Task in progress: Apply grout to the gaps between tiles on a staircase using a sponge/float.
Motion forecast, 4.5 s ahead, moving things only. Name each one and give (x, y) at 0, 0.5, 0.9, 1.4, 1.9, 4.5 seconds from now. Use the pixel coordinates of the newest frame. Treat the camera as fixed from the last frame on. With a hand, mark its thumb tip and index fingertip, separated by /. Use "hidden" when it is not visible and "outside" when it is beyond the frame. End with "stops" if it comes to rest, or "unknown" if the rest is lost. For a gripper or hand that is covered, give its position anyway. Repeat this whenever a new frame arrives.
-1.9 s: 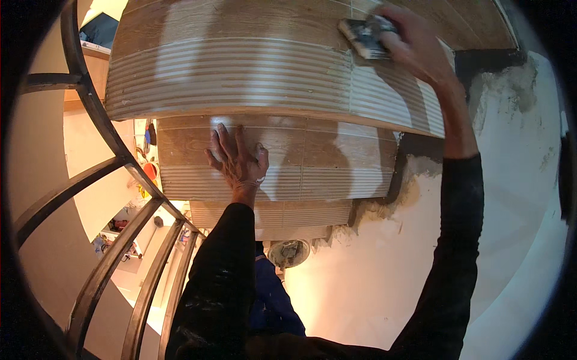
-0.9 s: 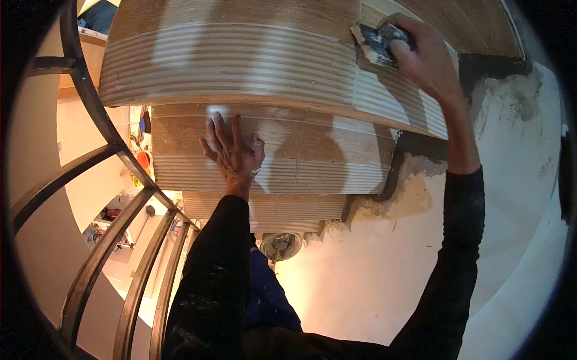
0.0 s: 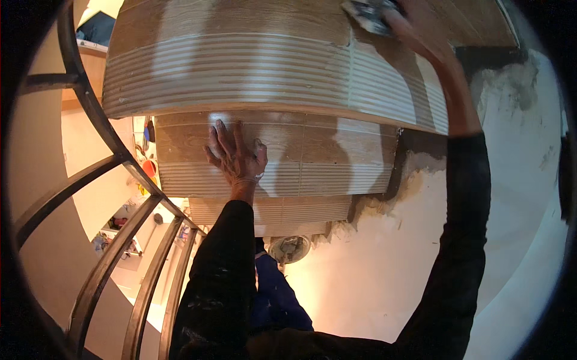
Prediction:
black grout float: (371, 14) (373, 133) (392, 50) (350, 196) (331, 208) (316, 257)
left hand: (261, 143)/(238, 121) (259, 144)/(236, 121) (258, 142)/(237, 120) (260, 140)/(237, 119) (259, 137)/(233, 114) (251, 112)/(222, 89)
right hand: (399, 19)/(390, 9) (394, 128)/(381, 105) (407, 51)/(393, 34) (361, 201)/(354, 180) (346, 217)/(341, 200) (327, 262)/(325, 250)

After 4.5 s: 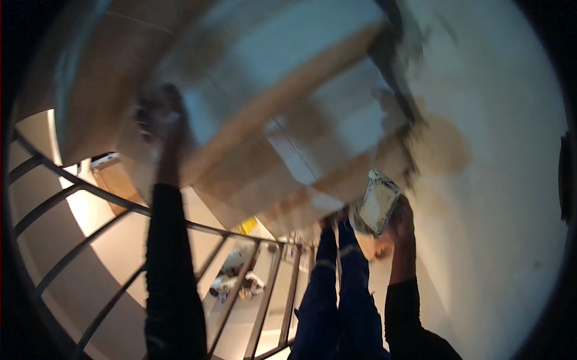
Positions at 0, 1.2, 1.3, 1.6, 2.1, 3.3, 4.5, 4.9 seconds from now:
black grout float: (378, 203) outside outside outside (219, 25) (199, 37) outside outside
right hand: (397, 202)/(388, 185) outside outside outside (229, 31)/(237, 16) (204, 36)/(218, 23) outside outside

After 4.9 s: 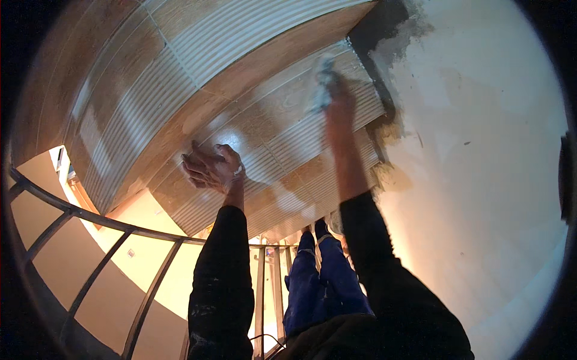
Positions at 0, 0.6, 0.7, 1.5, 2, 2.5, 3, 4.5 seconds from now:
black grout float: (324, 83) (326, 68) (297, 82) (348, 56) (314, 72) (343, 93) (342, 83) (287, 112)
right hand: (325, 86)/(323, 77) (323, 71)/(321, 78) (301, 79)/(300, 79) (353, 69)/(361, 47) (316, 80)/(328, 62) (345, 94)/(356, 79) (347, 78)/(356, 70) (287, 74)/(301, 63)

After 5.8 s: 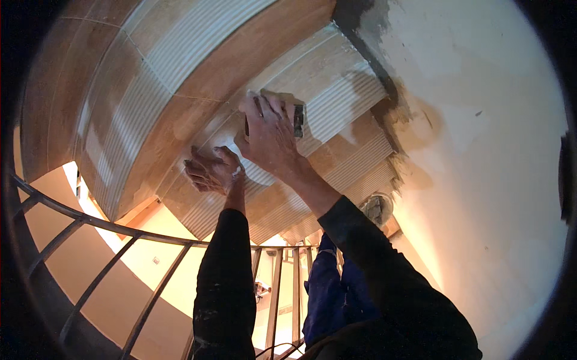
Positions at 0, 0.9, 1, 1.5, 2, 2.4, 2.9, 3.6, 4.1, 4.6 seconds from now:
black grout float: (288, 120) (378, 226) (372, 219) (367, 206) (393, 216) (373, 131) (331, 112) (276, 138) (368, 82) (331, 116)
left hand: (217, 145)/(189, 149) (201, 131)/(165, 145) (190, 135)/(157, 147) (135, 171)/(117, 172) (201, 139)/(171, 146) (221, 139)/(191, 141) (222, 143)/(195, 144) (223, 143)/(196, 145) (226, 142)/(199, 142) (223, 143)/(195, 145)
right hand: (246, 127)/(250, 101) (376, 220)/(380, 219) (375, 216)/(380, 214) (363, 211)/(365, 208) (388, 218)/(383, 210) (376, 145)/(385, 125) (342, 113)/(350, 92) (285, 133)/(289, 119) (370, 80)/(377, 71) (337, 111)/(339, 98)

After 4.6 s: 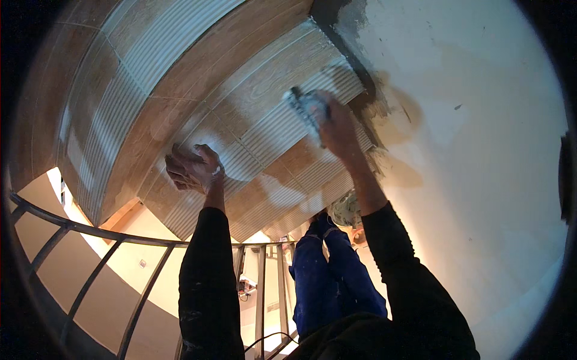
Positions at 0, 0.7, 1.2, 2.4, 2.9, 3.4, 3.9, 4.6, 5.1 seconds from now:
black grout float: (307, 112) (331, 66) (331, 90) (312, 74) (317, 77) (251, 130) (349, 94) (281, 132) (299, 184)
right hand: (312, 108)/(314, 95) (330, 74)/(341, 59) (330, 94)/(341, 81) (318, 84)/(309, 65) (317, 88)/(326, 67) (260, 127)/(261, 109) (351, 93)/(360, 83) (296, 127)/(296, 114) (307, 186)/(301, 169)

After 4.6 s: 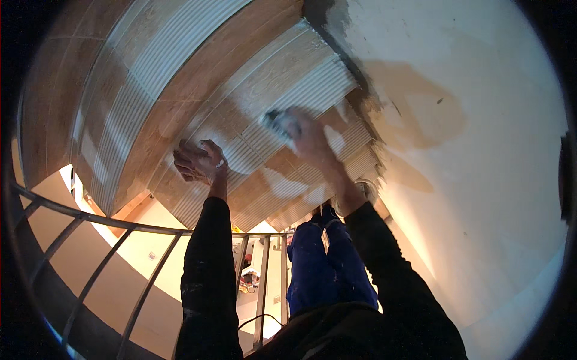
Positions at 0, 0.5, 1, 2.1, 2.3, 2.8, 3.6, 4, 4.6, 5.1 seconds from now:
black grout float: (280, 126) (298, 175) (259, 151) (273, 135) (274, 107) (322, 157) (371, 223) (357, 214) (350, 192) (365, 207)
left hand: (205, 138)/(180, 142) (210, 138)/(184, 137) (212, 139)/(186, 137) (210, 141)/(187, 137) (213, 140)/(191, 136) (214, 132)/(196, 130) (254, 160)/(248, 159) (297, 240)/(294, 243) (308, 238)/(302, 234) (231, 202)/(226, 201)
right hand: (294, 121)/(294, 109) (305, 177)/(300, 161) (272, 149)/(256, 138) (283, 151)/(271, 137) (276, 107)/(274, 88) (325, 158)/(325, 145) (371, 218)/(374, 212) (356, 209)/(361, 204) (345, 191)/(347, 186) (376, 201)/(366, 199)

